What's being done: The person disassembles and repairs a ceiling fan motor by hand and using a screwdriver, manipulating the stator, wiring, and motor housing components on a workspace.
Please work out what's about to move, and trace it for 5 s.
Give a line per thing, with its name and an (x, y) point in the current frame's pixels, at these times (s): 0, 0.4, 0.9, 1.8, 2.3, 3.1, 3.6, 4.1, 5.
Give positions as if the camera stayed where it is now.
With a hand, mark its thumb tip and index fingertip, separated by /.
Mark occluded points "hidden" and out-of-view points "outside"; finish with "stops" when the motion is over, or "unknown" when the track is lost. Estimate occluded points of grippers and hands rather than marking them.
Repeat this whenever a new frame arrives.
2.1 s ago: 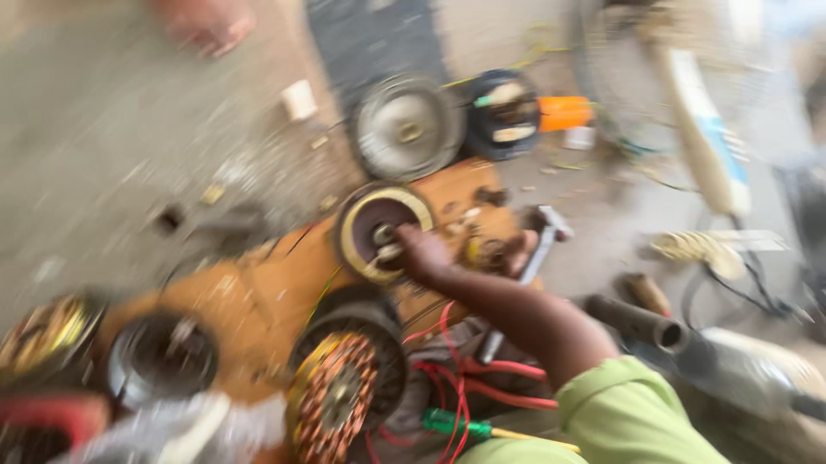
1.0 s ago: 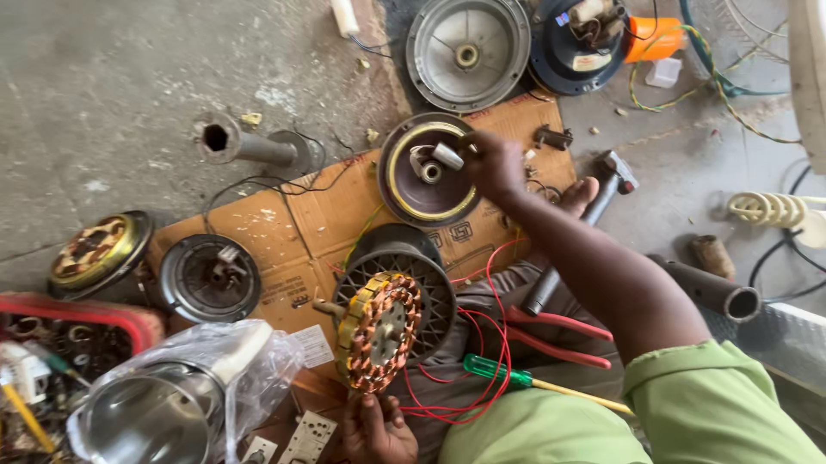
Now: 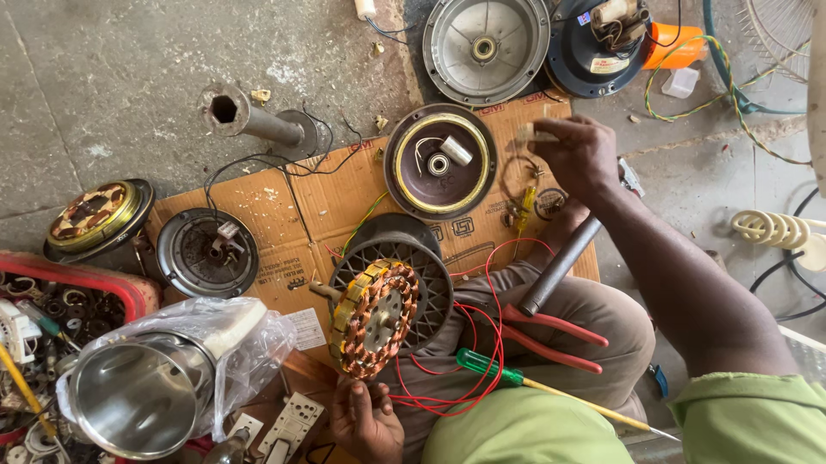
small white plastic connector: (525, 133) (445, 146) (427, 134) stops
handful of small screws: hidden hidden hidden hidden hidden (522, 173) (499, 175) hidden hidden
right hand: (531, 150)/(534, 129) (451, 156)/(455, 142) (511, 145)/(508, 138) (562, 196)/(571, 188) (551, 196)/(557, 188) (589, 118)/(521, 150) (541, 121)/(493, 151) (491, 182)/(496, 183) (531, 178)/(523, 163)

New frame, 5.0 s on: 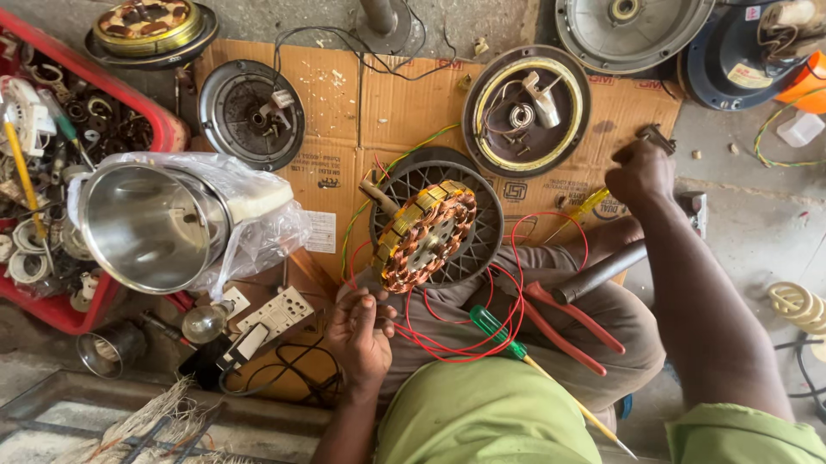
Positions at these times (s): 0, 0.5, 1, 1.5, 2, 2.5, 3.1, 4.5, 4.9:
copper-wound stator with shaft: (425, 236) (429, 229) (422, 222) (422, 222) (422, 222) (423, 253) (421, 252) (422, 220) (423, 217)
cream motor cover with grey inside: (629, 18) (629, 18) (629, 18) (629, 18) (629, 18) (629, 18) (629, 18) (537, 103) (534, 109)
left hand: (367, 301)/(363, 290) (363, 295)/(360, 284) (404, 329)/(423, 338) (379, 325)/(386, 327) (284, 120)/(286, 125) (330, 252)/(338, 245) (351, 286)/(351, 273) (350, 283)/(346, 269) (349, 280)/(346, 267)
right hand: (609, 176)/(608, 158) (605, 179)/(606, 169) (640, 172)/(647, 165) (617, 204)/(610, 192) (640, 197)/(637, 187) (597, 87)/(612, 82) (506, 138)/(498, 132) (552, 161)/(548, 152) (507, 161)/(560, 98)

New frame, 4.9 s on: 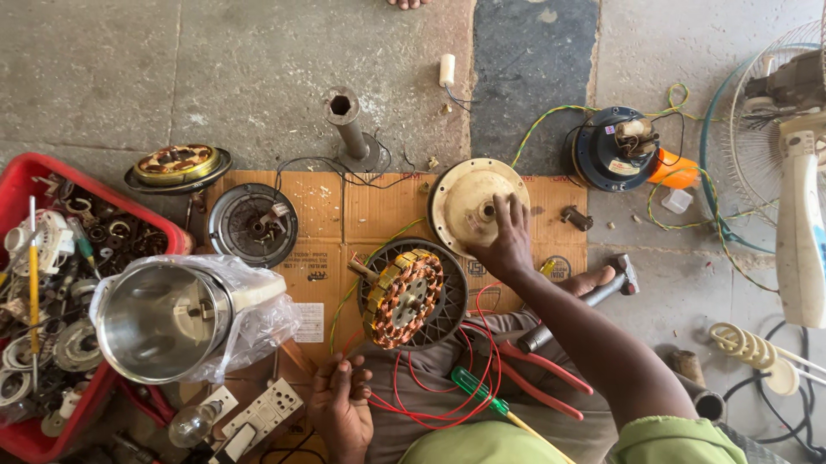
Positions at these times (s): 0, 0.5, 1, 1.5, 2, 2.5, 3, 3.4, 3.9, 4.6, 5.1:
copper-wound stator with shaft: (405, 298) (405, 305) (404, 305) (401, 305) (402, 303) (402, 303) (396, 306) (396, 306) (396, 307) (399, 313) (387, 320)
cream motor cover with grey inside: (481, 206) (479, 209) (479, 210) (546, 185) (475, 207) (477, 208) (508, 203) (536, 215) (477, 214) (477, 210) (462, 203)
right hand: (468, 247)/(498, 196) (473, 216)/(515, 189) (488, 216)/(519, 188) (555, 196)/(563, 197) (480, 210)/(493, 231) (473, 224)/(500, 233) (523, 213)/(520, 219) (549, 234)/(545, 237) (482, 223)/(513, 234) (484, 212)/(524, 215) (484, 201)/(481, 214)

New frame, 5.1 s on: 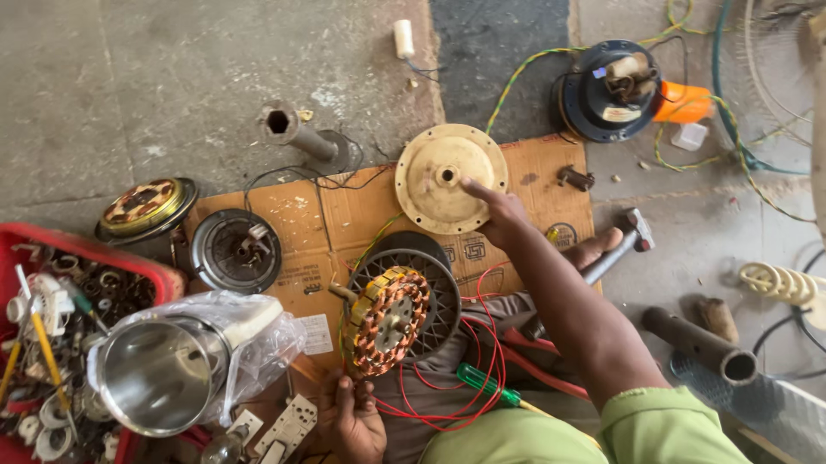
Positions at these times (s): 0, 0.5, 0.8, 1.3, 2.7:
copper-wound stator with shaft: (386, 321) (385, 318) (400, 327) (394, 325) (463, 214)
cream motor cover with grey inside: (452, 178) (449, 170) (441, 140) (426, 109) (426, 109)
left hand: (343, 382)/(340, 371) (347, 377)/(342, 366) (349, 374)/(343, 361) (349, 386)/(329, 357) (442, 312)/(359, 284)
right hand: (466, 182)/(469, 191) (478, 188)/(467, 183) (458, 152)/(450, 151) (460, 176)/(456, 173) (469, 200)/(467, 188)

